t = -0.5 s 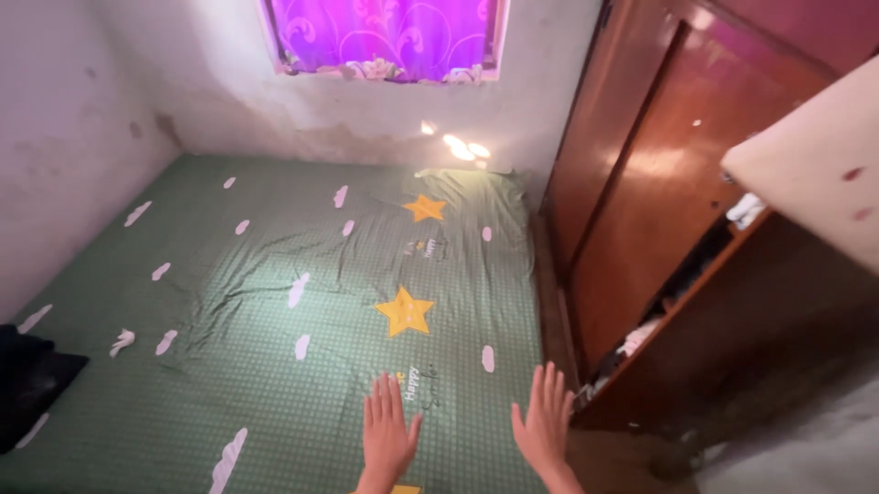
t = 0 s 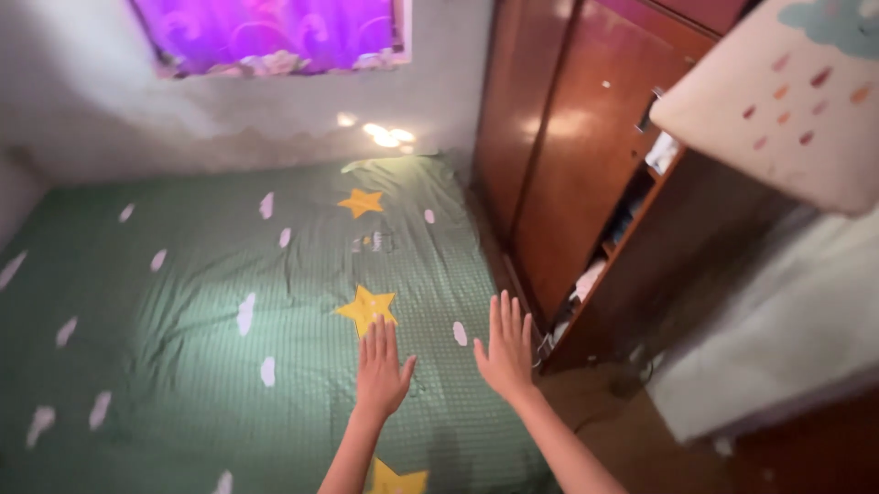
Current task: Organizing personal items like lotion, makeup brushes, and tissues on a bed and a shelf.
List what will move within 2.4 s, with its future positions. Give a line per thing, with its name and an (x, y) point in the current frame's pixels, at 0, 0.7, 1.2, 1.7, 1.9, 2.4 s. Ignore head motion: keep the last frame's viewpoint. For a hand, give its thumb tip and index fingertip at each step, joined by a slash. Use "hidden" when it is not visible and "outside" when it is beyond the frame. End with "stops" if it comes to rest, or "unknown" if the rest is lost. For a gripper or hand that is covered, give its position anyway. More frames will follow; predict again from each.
left hand: (413, 357)/(386, 322) (419, 360)/(419, 308) (390, 448)/(414, 392) outside outside outside
right hand: (477, 341)/(497, 298) (445, 382)/(484, 352) outside outside outside outside

